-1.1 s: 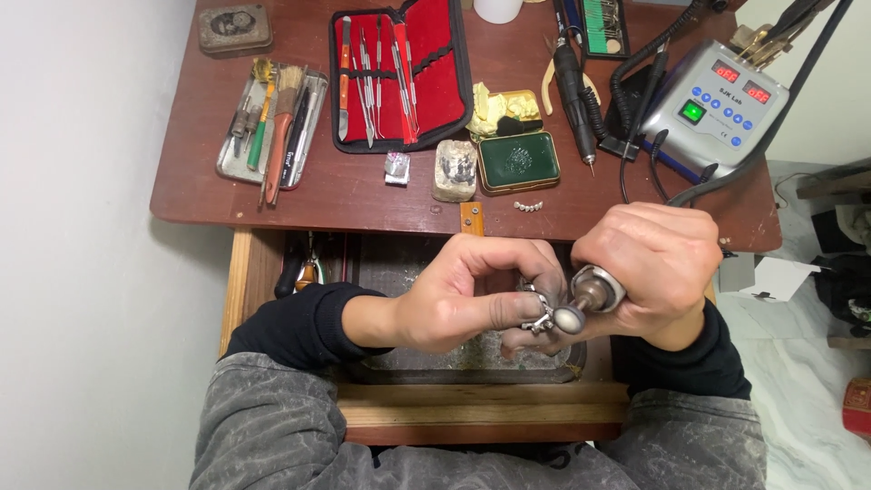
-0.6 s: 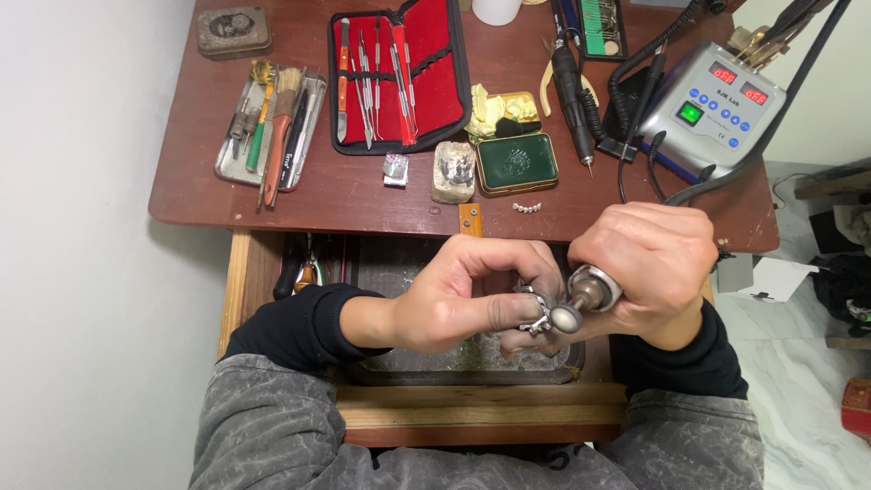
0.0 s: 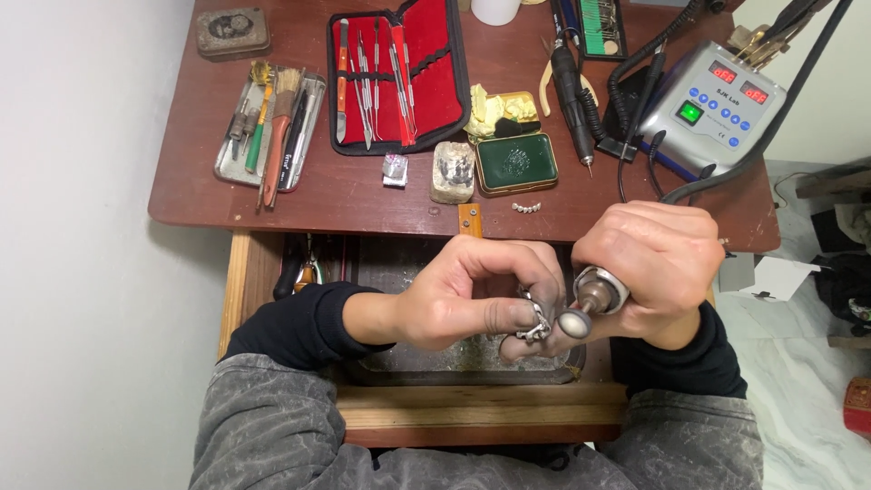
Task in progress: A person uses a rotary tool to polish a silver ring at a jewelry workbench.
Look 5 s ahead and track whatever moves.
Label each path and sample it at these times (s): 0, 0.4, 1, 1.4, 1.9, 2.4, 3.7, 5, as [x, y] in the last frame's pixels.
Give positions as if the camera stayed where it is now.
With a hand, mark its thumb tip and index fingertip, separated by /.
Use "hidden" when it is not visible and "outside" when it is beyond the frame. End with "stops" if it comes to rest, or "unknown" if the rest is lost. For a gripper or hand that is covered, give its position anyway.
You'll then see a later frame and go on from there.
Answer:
right hand: [554, 342]/[586, 268] [523, 356]/[585, 275] [531, 347]/[581, 271] [526, 344]/[584, 271] [531, 349]/[581, 267] [534, 343]/[583, 273] [528, 357]/[583, 271] [533, 359]/[582, 270]

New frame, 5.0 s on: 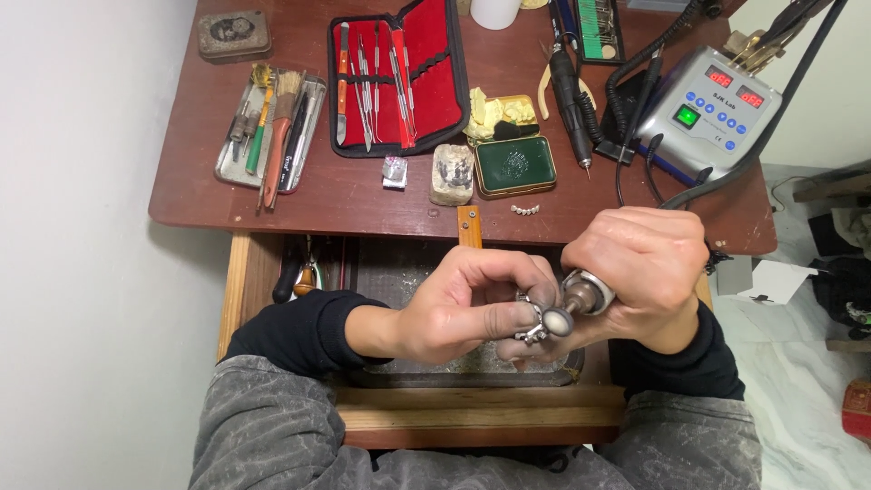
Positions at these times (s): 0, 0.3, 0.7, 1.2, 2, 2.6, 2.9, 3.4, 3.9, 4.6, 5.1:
rotary handpiece with polishing wheel: [582, 294] [588, 298] [593, 301] [588, 302] [590, 298] [587, 292] [612, 305] [589, 302] [593, 297] [590, 292] [602, 302]
right hand: [531, 359]/[580, 272] [536, 348]/[581, 275] [536, 349]/[582, 277] [510, 364]/[592, 289] [523, 342]/[587, 275] [525, 340]/[584, 272] [562, 340]/[599, 285] [523, 356]/[590, 294] [529, 348]/[589, 284] [526, 346]/[592, 279] [534, 334]/[593, 284]

